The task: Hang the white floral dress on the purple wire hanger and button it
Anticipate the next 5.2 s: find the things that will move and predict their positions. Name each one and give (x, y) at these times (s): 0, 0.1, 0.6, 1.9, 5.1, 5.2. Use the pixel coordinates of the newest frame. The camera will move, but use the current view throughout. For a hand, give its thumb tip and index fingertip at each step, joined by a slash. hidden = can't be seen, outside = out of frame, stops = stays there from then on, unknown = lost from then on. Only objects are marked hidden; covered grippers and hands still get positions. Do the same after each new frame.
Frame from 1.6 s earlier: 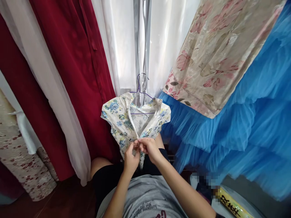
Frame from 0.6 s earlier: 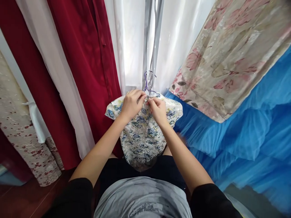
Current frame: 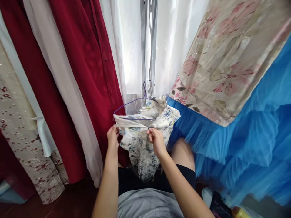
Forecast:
white floral dress: (146, 136) (151, 138) (154, 160) (148, 133) hidden hidden
left hand: (117, 123)/(118, 127) (130, 131)/(130, 133) (160, 133)/(161, 129) (124, 122)/(122, 123) unknown
right hand: (152, 129)/(150, 134) (166, 134)/(164, 138) (156, 142)/(152, 143) (158, 104)/(160, 107) (188, 160)/(195, 153) (186, 169)/(186, 163)

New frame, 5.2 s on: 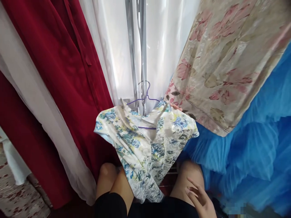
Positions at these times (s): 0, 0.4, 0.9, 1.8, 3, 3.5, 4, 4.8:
white floral dress: hidden (144, 160) (141, 145) (141, 148) (144, 138) (154, 144) (165, 163) (151, 160)
right hand: (188, 189)/(187, 179) (163, 175)/(159, 173) (154, 146)/(152, 149) (147, 158)/(146, 164) (148, 126)/(151, 131) (162, 141)/(161, 144) (163, 149)/(154, 153) (157, 132)/(157, 129)

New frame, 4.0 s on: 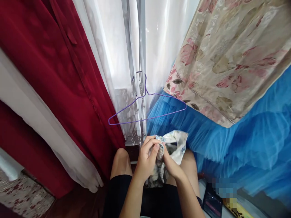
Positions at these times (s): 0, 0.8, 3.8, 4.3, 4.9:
white floral dress: (165, 156) (150, 153) hidden hidden (132, 138)
purple wire hanger: (147, 107) (147, 107) hidden hidden (138, 109)
left hand: (157, 144)/(161, 145) (123, 160)/(123, 164) unknown
right hand: (163, 141)/(153, 146) (157, 124)/(156, 121) (191, 176)/(170, 164) (175, 170)/(168, 171) (144, 154)/(146, 162)

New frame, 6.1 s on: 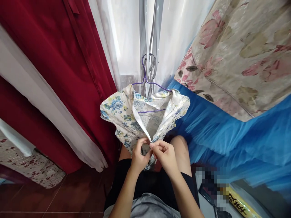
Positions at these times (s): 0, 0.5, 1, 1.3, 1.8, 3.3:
white floral dress: (145, 124) (145, 123) (144, 124) (140, 119) (152, 131) (151, 129)
left hand: (148, 146)/(145, 141) (151, 148)/(149, 151) (144, 97)/(146, 98) (107, 78)/(111, 84) (121, 118)/(121, 122) (118, 125)/(117, 124)
right hand: (151, 144)/(152, 151) (146, 94)/(148, 101) (147, 99)/(150, 105) (145, 112)/(151, 117) (162, 126)/(165, 133) (168, 95)/(168, 97)

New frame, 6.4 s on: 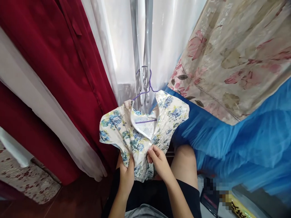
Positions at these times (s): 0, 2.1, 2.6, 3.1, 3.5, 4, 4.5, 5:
white floral dress: (143, 134) (149, 128) (154, 132) (167, 154) (163, 180) (161, 160) (144, 144) (138, 135)
left hand: (132, 153)/(132, 148) (141, 97)/(143, 101) (117, 130)/(120, 131) (162, 137)/(166, 138) (164, 159)/(171, 162) (132, 154)/(134, 153) unknown
right hand: (148, 147)/(150, 156) (153, 113)/(155, 118) (165, 136)/(163, 138) (170, 139)/(160, 142) (168, 168)/(164, 173) (178, 151)/(185, 153) (164, 119)/(159, 110) (160, 116)/(160, 118)

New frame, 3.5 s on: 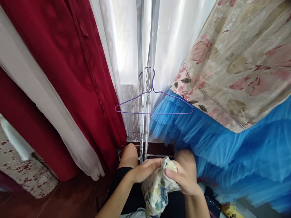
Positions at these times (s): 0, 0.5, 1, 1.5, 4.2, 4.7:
white floral dress: (159, 185) (159, 163) (143, 145) (137, 136) hidden hidden
left hand: (162, 163)/(169, 166) (130, 154)/(132, 154) unknown
right hand: (166, 172)/(161, 177) (177, 156)/(184, 158) (165, 121)/(160, 112) (161, 119)/(161, 120) unknown

